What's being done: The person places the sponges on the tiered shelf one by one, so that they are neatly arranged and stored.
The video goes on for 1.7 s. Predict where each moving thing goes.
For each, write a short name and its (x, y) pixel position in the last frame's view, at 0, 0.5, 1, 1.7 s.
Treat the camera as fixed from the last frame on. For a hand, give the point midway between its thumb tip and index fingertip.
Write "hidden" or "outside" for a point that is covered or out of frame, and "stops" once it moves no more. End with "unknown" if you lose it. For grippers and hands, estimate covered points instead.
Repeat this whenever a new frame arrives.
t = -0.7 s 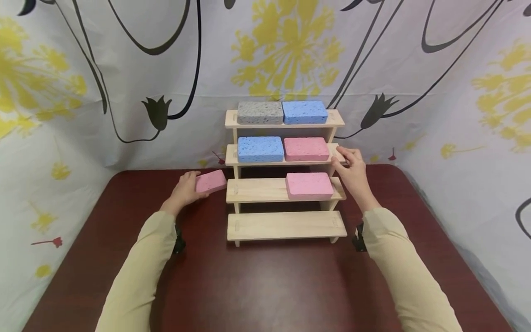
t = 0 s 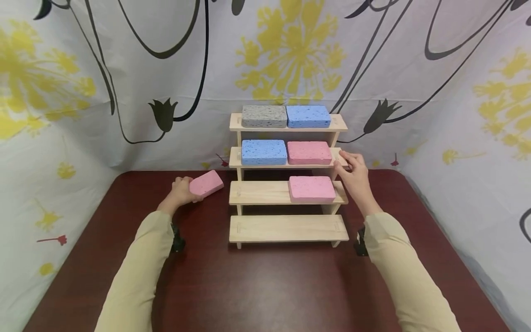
pink sponge: (206, 184) (201, 182) (201, 182) (241, 188)
left hand: (201, 189) (196, 187) (196, 185) (237, 189)

